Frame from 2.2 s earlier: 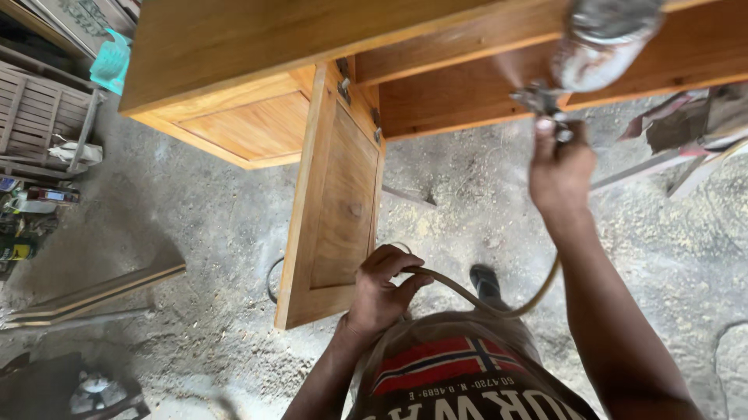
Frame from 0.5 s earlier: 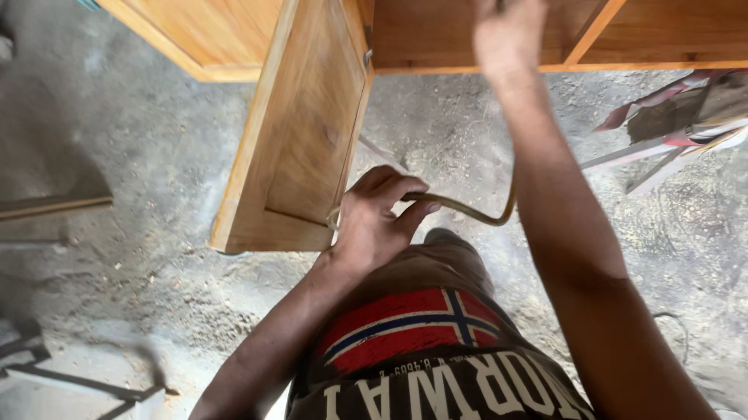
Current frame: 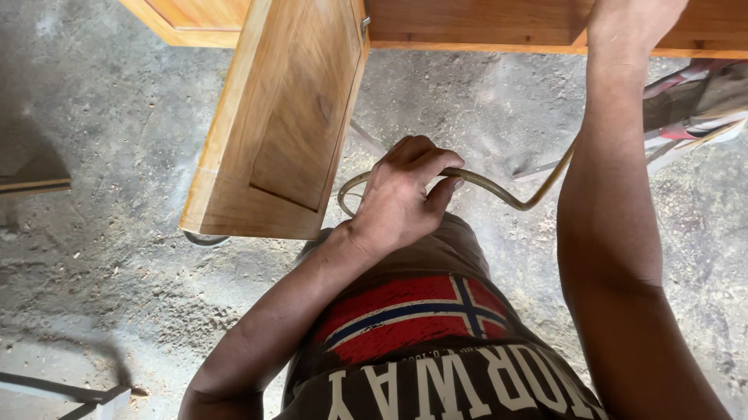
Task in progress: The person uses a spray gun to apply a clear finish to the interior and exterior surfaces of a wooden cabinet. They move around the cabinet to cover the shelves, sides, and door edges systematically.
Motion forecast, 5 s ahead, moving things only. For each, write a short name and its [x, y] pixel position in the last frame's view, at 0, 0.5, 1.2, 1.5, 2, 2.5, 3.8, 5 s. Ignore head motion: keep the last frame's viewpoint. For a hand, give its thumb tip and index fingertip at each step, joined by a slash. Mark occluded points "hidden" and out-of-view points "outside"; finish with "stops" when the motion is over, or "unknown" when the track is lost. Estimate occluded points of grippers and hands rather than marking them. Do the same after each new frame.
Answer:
metal spray gun with paint cup: hidden hidden [583, 9] outside [560, 30] outside outside hidden
yellowish air hose: [473, 178] [486, 174] [486, 135] [487, 119] [474, 108] [516, 91] outside outside
left hand: [456, 182]/[459, 167] [468, 176]/[469, 162] [474, 136]/[476, 124] [478, 122]/[481, 109] [469, 113]/[469, 101] [502, 92]/[503, 77] outside outside

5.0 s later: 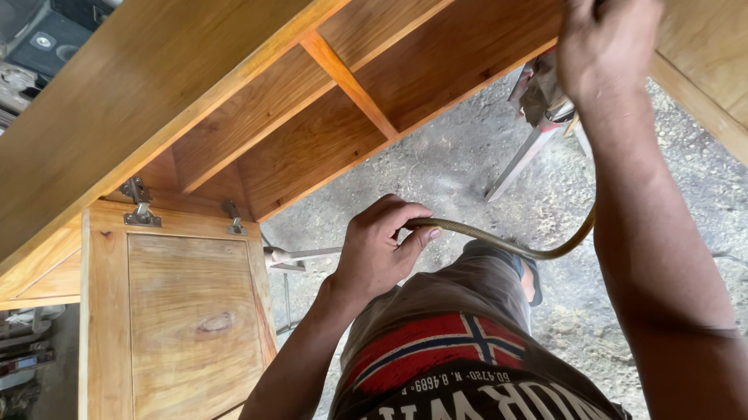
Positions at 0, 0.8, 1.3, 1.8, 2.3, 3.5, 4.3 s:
metal spray gun with paint cup: hidden [520, 52] [548, 73] [571, 89] [519, 95] outside [534, 20]
yellowish air hose: [456, 226] [450, 223] [461, 206] [478, 207] [474, 204] [424, 234] [358, 250]
left hand: [438, 230]/[429, 215] [436, 226]/[428, 211] [450, 211]/[445, 199] [471, 213]/[465, 203] [467, 210]/[462, 201] [407, 238]/[400, 226] [345, 250]/[337, 240]
right hand: outside/[584, 11] [495, 63]/[510, 54] unknown

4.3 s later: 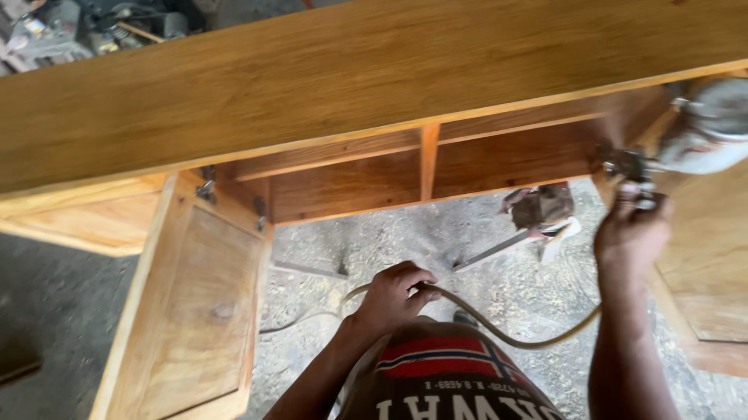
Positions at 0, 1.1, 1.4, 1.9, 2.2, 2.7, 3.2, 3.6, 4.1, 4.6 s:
metal spray gun with paint cup: [654, 161] [346, 198] [391, 186] [319, 236] [466, 291] [611, 354] [465, 266] [411, 250] [457, 250] [587, 290]
yellowish air hose: [450, 296] [283, 361] [291, 371] [302, 373] [330, 372] [394, 368] [403, 375] [459, 364] [457, 358] [520, 374]
left hand: [438, 293]/[431, 282] [277, 358]/[276, 346] [287, 371]/[284, 356] [296, 371]/[293, 359] [325, 379]/[317, 356] [388, 376]/[381, 345] [387, 374]/[380, 360] [446, 375]/[434, 362] [453, 361]/[441, 352] [494, 364]/[490, 356]
right hand: [624, 184]/[630, 198] [343, 230]/[364, 223] [383, 211]/[406, 202] [312, 283]/[338, 265] [438, 333]/[453, 314] [574, 385]/[579, 372] [469, 329]/[461, 290] [433, 275]/[433, 262] [473, 280]/[464, 262] [580, 321]/[586, 305]

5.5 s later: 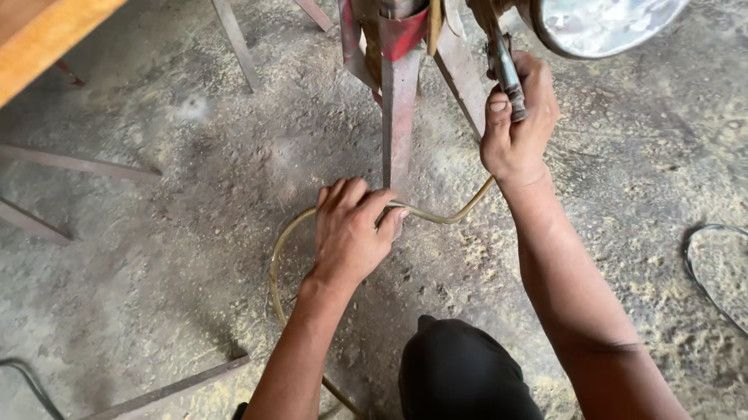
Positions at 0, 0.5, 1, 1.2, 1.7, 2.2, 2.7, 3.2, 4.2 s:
metal spray gun with paint cup: [514, 29] [656, 133] outside [705, 152] [556, 60] [633, 24] [587, 19] [704, 48] [527, 34]
yellowish air hose: [421, 213] [451, 232] [477, 251] [460, 237] [441, 222] [484, 159] [486, 147] [506, 163] [405, 206]
left hand: [402, 212]/[393, 197] [439, 222]/[433, 201] [460, 233]/[459, 216] [444, 227]/[441, 210] [429, 215]/[423, 194] [470, 155]/[459, 143] [466, 146]/[463, 131] [486, 158]/[483, 146] [392, 202]/[387, 188]
right hand: [506, 102]/[513, 62] [633, 242]/[637, 178] outside [669, 271]/[677, 196] [543, 144]/[533, 109] [627, 9]/[606, 16] [575, 16]/outside [676, 81]/[701, 42] [538, 91]/[515, 64]

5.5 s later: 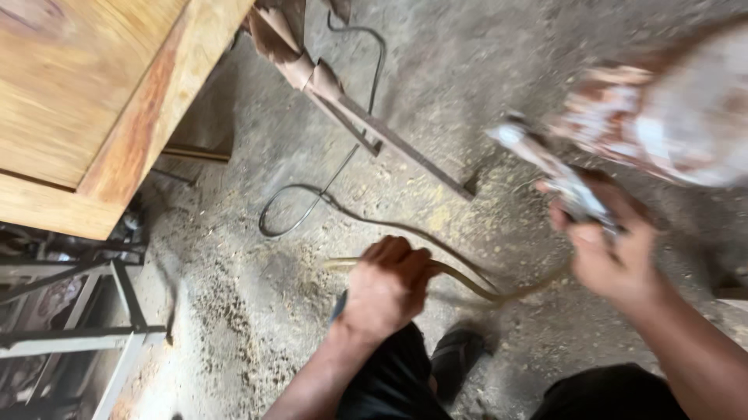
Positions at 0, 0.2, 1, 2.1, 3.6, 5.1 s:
metal spray gun with paint cup: [590, 157] [464, 99] [367, 225] [373, 132] hidden hidden
yellowish air hose: [456, 275] [401, 254] [384, 296] [373, 288] outside hidden
left hand: [444, 262]/[431, 264] [381, 254]/[367, 253] [372, 294]/[354, 290] [354, 272]/[345, 264] outside unknown
right hand: [585, 224]/[564, 186] [461, 160]/[446, 130] [394, 265]/[370, 224] [369, 209]/[384, 176] unknown

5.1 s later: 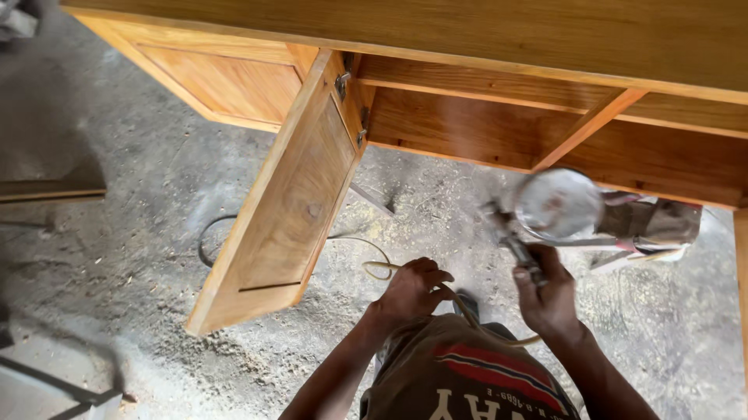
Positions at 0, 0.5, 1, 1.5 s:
metal spray gun with paint cup: [528, 224] [554, 160] [498, 165] [587, 170]
yellowish air hose: [460, 303] [432, 274] [415, 263] [423, 259]
left hand: [453, 295]/[451, 283] [422, 265]/[418, 250] [402, 250]/[400, 236] [413, 252]/[409, 238]
right hand: [524, 260]/[529, 247] [547, 190]/[544, 198] [490, 173]/[495, 168] [559, 153]/[566, 153]

